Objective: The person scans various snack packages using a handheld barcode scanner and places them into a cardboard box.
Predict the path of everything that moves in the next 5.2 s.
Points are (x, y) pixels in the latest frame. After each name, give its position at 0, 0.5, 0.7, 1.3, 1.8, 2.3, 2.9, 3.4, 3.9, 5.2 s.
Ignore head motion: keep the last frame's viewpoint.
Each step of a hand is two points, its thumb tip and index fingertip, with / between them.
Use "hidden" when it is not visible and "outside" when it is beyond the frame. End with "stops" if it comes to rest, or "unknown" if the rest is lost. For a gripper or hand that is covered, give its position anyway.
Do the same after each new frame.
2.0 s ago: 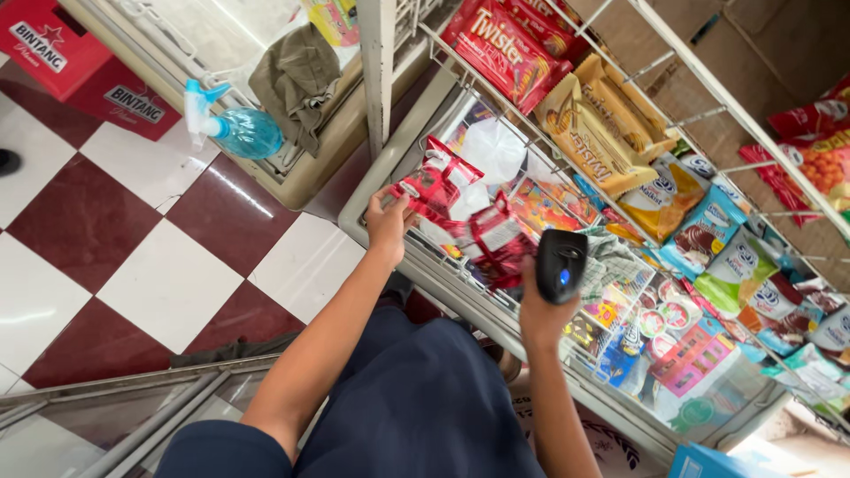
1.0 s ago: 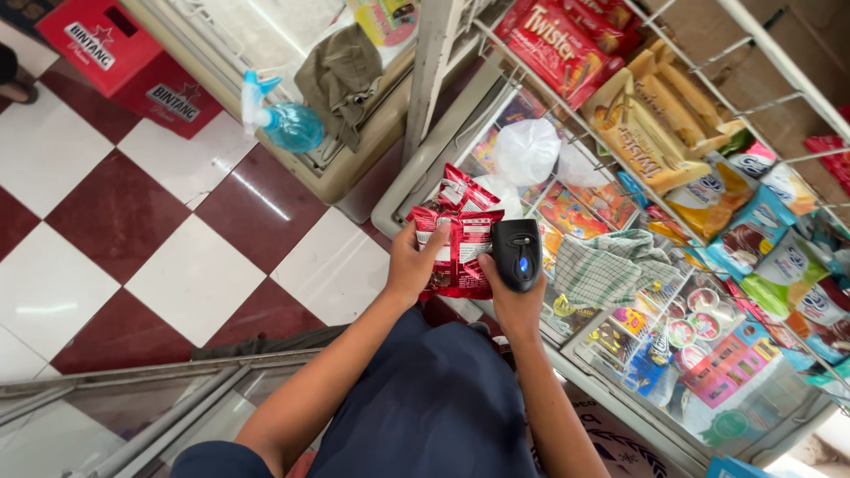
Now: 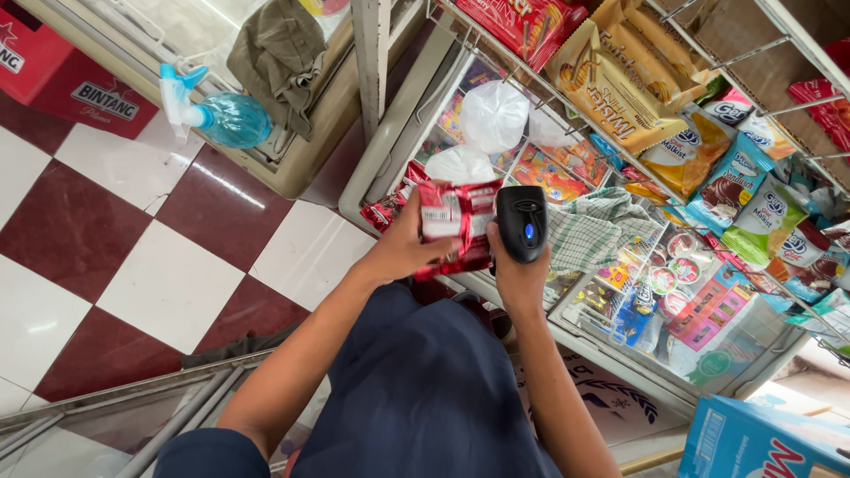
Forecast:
black handheld barcode scanner: (522, 223) (470, 249) (462, 252) (499, 245) (535, 240) (559, 266) (528, 263) (544, 261) (507, 268) (565, 241)
red Chocolatos Pillow packet: (457, 226) (452, 189) (453, 191) (459, 215) (465, 233) (487, 218) (489, 194) (477, 210) (472, 207) (504, 241)
green and white checkered cloth: (594, 231) (594, 231) (594, 231) (594, 231) (596, 221) (545, 250) (530, 245) (536, 243) (498, 250) (562, 168)
left hand: (457, 243)/(449, 193) (460, 212)/(447, 180) (463, 213)/(447, 184) (459, 229)/(454, 211) (461, 236)/(457, 222) (483, 239)/(475, 220) (482, 219)/(477, 199) (461, 223)/(450, 190) (460, 217)/(477, 207) (488, 256)/(482, 216)
right hand: (490, 228)/(496, 227) (446, 270)/(457, 269) (438, 273)/(448, 257) (469, 255)/(479, 250) (523, 256)/(548, 238) (528, 272)/(538, 264) (500, 263)/(515, 259) (514, 263)/(526, 258) (477, 277)/(496, 261) (520, 241)/(541, 230)

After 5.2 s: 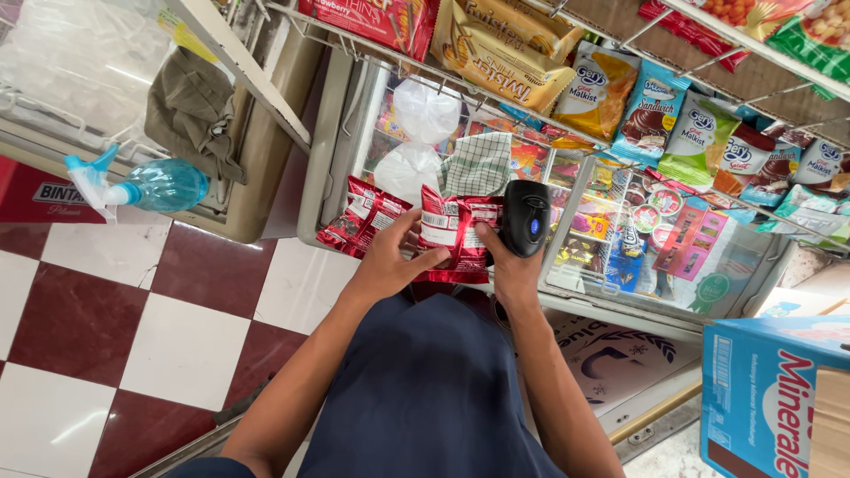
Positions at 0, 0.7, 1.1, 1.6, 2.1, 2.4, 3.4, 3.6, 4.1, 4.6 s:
black handheld barcode scanner: (526, 216) (561, 197) (680, 243) outside outside outside outside outside (632, 254) (447, 263)
red Chocolatos Pillow packet: (458, 235) (468, 201) (540, 161) outside outside outside outside outside hidden hidden
red Chocolatos Pillow packet: (363, 219) (363, 219) (363, 219) (363, 219) (363, 219) (363, 219) (363, 219) (363, 219) (363, 219) (352, 204)
left hand: (445, 253)/(434, 213) (422, 227)/(429, 219) (527, 223)/(496, 107) outside unknown
right hand: (480, 228)/(500, 211) (510, 202)/(530, 189) (595, 220)/(637, 209) outside outside outside outside outside (584, 257)/(595, 231) (426, 281)/(429, 267)

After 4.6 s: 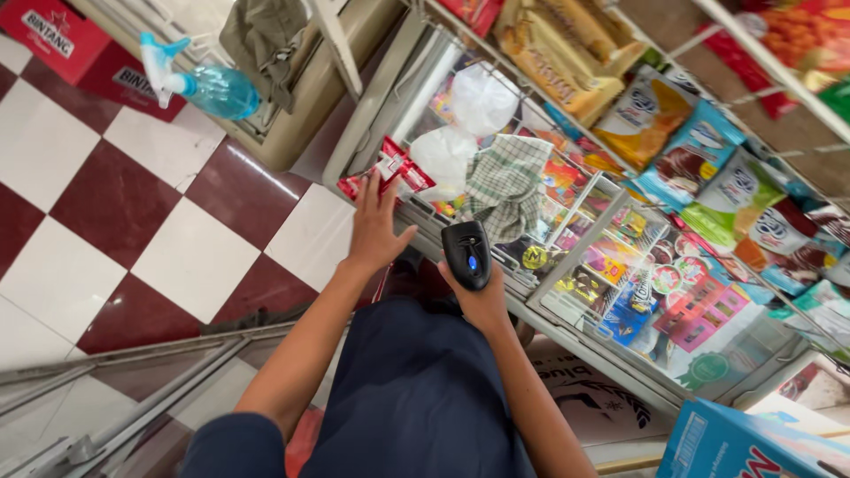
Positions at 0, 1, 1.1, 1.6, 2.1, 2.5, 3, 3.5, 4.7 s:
black handheld barcode scanner: (466, 254) (478, 204) (477, 201) (481, 202) (485, 206) (499, 207) (533, 222) (551, 266) (727, 415)
red Chocolatos Pillow packet: (389, 173) (409, 215) (411, 223) (419, 211) (429, 217) (445, 222) (477, 231) (507, 237) (682, 361)
left hand: (415, 229)/(395, 178) (407, 242)/(379, 180) (382, 213)/(360, 167) (415, 210)/(415, 193) (416, 196)/(412, 221) (445, 227)/(449, 205) (480, 250)/(467, 206) (499, 252)/(510, 204) (648, 338)/(697, 355)
right hand: (441, 266)/(447, 253) (433, 217)/(452, 200) (439, 220)/(455, 198) (437, 214)/(457, 212) (438, 221)/(462, 213) (449, 217)/(484, 214) (482, 215)/(506, 221) (517, 262)/(535, 261) (721, 402)/(737, 386)

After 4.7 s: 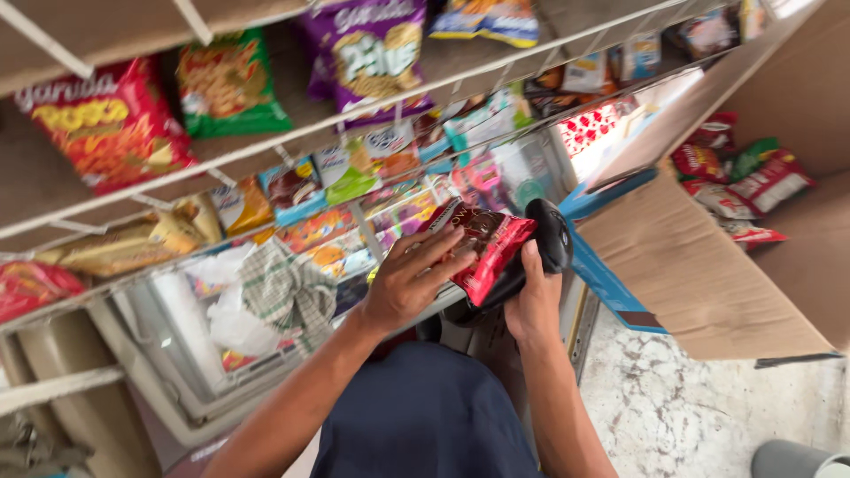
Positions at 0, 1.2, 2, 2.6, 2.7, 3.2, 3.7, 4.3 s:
black handheld barcode scanner: (547, 239) outside outside outside outside outside (777, 244) outside
red Chocolatos Pillow packet: (481, 248) outside outside outside outside outside hidden hidden
left hand: (446, 263)/(464, 247) (678, 51)/outside outside outside outside (754, 210)/(757, 202) (680, 228)/(681, 209) (698, 255)/(696, 247)
right hand: (529, 241)/(537, 212) (802, 51)/outside outside outside outside (838, 312)/outside (786, 278)/(797, 235) outside

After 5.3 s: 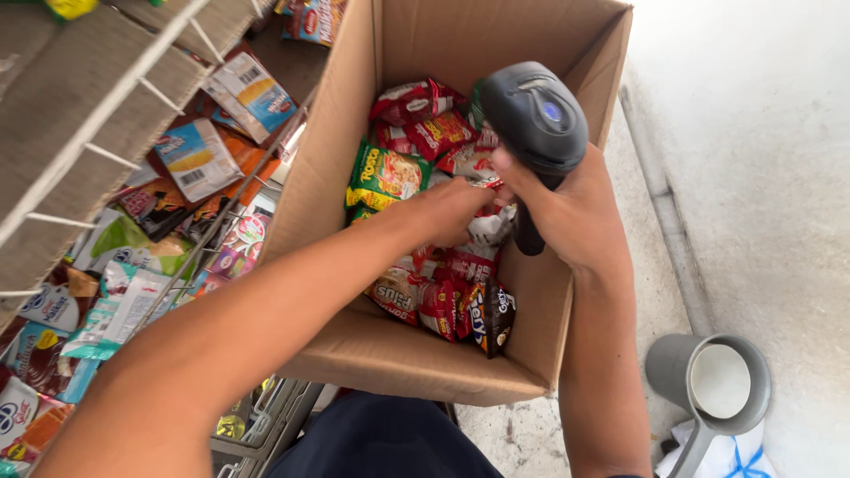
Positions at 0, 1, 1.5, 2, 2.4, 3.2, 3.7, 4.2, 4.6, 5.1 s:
black handheld barcode scanner: (534, 122) (282, 410) (213, 472) (180, 464) outside outside outside outside outside (204, 448)
white and red Garuda Pilus packet: hidden (36, 448) outside outside outside outside stops
left hand: (460, 234)/(490, 204) outside outside outside outside outside outside outside outside outside
right hand: (496, 159)/(503, 155) (269, 475)/(255, 414) outside/(206, 475) outside/(179, 473) outside outside outside outside outside outside/(200, 467)

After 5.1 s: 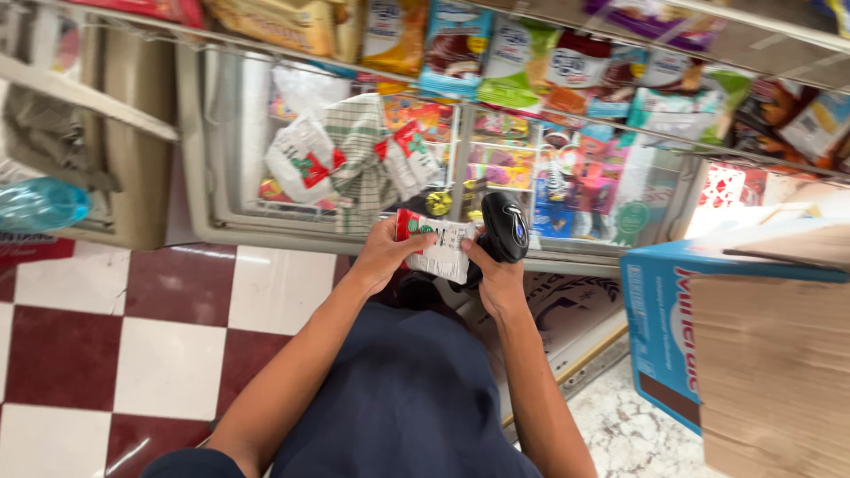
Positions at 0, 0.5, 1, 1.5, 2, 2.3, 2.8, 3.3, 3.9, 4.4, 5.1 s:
black handheld barcode scanner: (503, 228) (560, 243) (570, 232) (501, 261) (544, 258) (599, 254) (644, 252) (624, 162) (593, 136) (768, 196) outside
white and red Garuda Pilus packet: (434, 246) (498, 271) (502, 239) (498, 213) (503, 228) (527, 253) (571, 213) (529, 34) outside (770, 32) outside
left hand: (434, 240)/(431, 229) (496, 258)/(497, 249) (496, 235)/(491, 232) (482, 218)/(485, 211) (483, 224)/(480, 215) (514, 266)/(529, 272) (530, 242)/(554, 239) (505, 119)/(524, 65) (467, 71)/outside (692, 136)/(786, 35) (808, 27)/outside
right hand: (464, 246)/(480, 231) (520, 261)/(530, 251) (545, 237)/(565, 225) (472, 272)/(471, 278) (519, 258)/(520, 252) (599, 258)/(569, 248) (583, 246)/(610, 234) (545, 155)/(580, 122) (516, 138)/(546, 95) (687, 161)/(756, 138) (788, 121)/outside

